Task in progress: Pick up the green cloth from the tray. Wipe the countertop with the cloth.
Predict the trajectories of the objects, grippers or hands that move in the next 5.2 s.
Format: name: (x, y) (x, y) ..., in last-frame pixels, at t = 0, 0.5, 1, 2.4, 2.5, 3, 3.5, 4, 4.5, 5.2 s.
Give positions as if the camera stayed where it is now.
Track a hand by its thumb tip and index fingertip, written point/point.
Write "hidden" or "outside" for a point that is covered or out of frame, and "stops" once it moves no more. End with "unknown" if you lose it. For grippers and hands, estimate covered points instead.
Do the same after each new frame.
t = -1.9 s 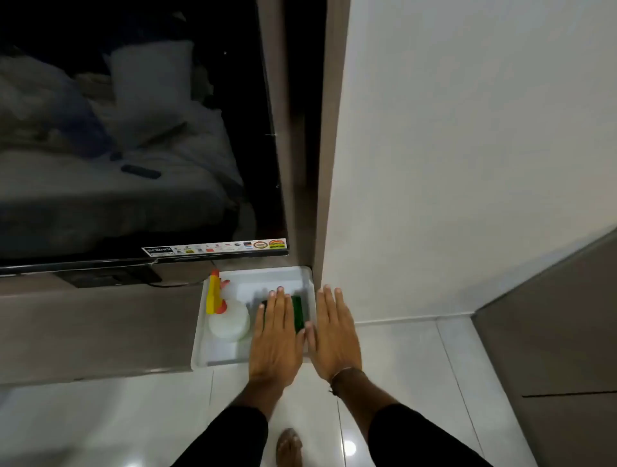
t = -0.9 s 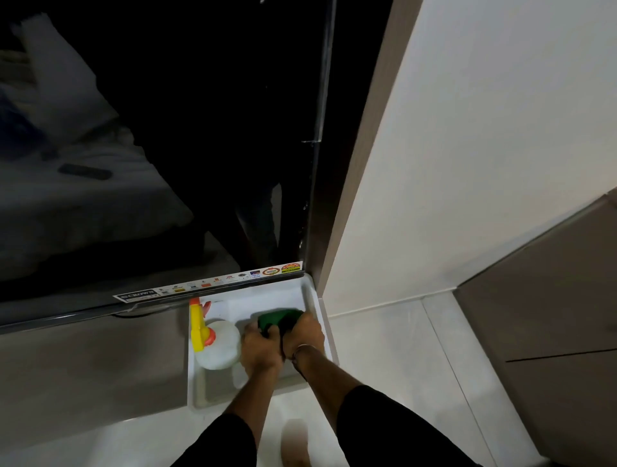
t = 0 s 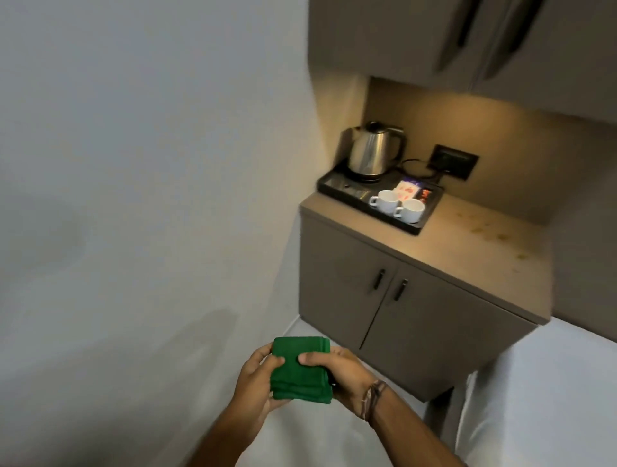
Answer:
folded green cloth: (301, 369) (454, 284) (497, 261) (511, 264) (510, 269) (517, 267) (510, 260) (508, 249) (506, 245) (511, 237)
left hand: (285, 359)/(290, 346) (438, 275)/(439, 265) (457, 241)/(455, 224) (456, 248)/(452, 233) stops
right hand: (306, 361)/(301, 354) (454, 276)/(442, 272) (502, 253)/(495, 252) (488, 264)/(504, 255) (491, 270)/(504, 260) (501, 271)/(514, 259) (493, 266)/(501, 251) (496, 255)/(503, 242) (491, 248)/(499, 236) (498, 238)/(506, 226)

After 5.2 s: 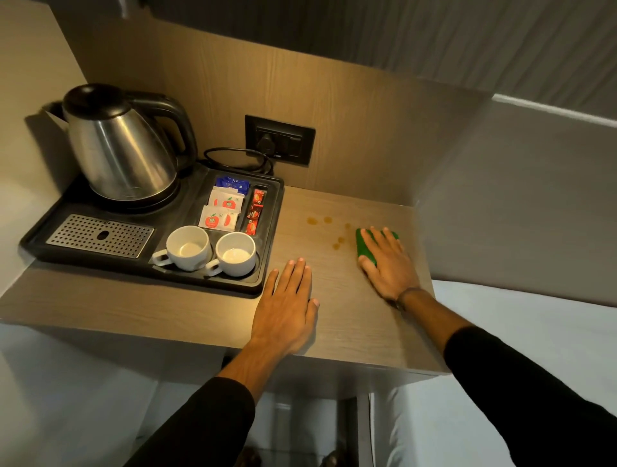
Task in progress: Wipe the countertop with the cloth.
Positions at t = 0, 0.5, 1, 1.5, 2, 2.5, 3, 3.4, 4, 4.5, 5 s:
folded green cloth: (377, 246) (368, 231) (360, 218) (340, 212) (337, 214) (364, 235) (381, 279) (388, 297) (372, 306) (372, 354) (287, 454)
left hand: (316, 299)/(307, 266) (315, 298)/(306, 266) (316, 298)/(306, 265) (314, 297)/(305, 264) (314, 297)/(305, 265) (315, 298)/(306, 266) (314, 298)/(305, 267) (314, 299)/(304, 267) (314, 300)/(304, 267) (310, 319)/(297, 283) outside
right hand: (362, 252)/(366, 227) (354, 241)/(358, 216) (340, 226)/(345, 202) (324, 222)/(328, 197) (317, 227)/(319, 201) (348, 246)/(350, 218) (361, 300)/(361, 264) (372, 311)/(373, 276) (342, 330)/(358, 285) (375, 405)/(358, 341) outside/(263, 463)

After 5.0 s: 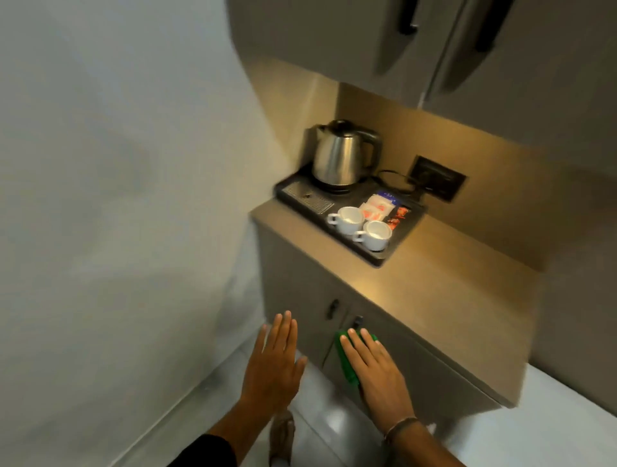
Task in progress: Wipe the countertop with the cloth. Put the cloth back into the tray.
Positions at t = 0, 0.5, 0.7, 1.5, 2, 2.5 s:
folded green cloth: (355, 353) outside outside outside outside outside
left hand: (296, 360)/(282, 327) outside outside outside outside outside
right hand: (362, 392)/(340, 346) outside outside outside outside outside

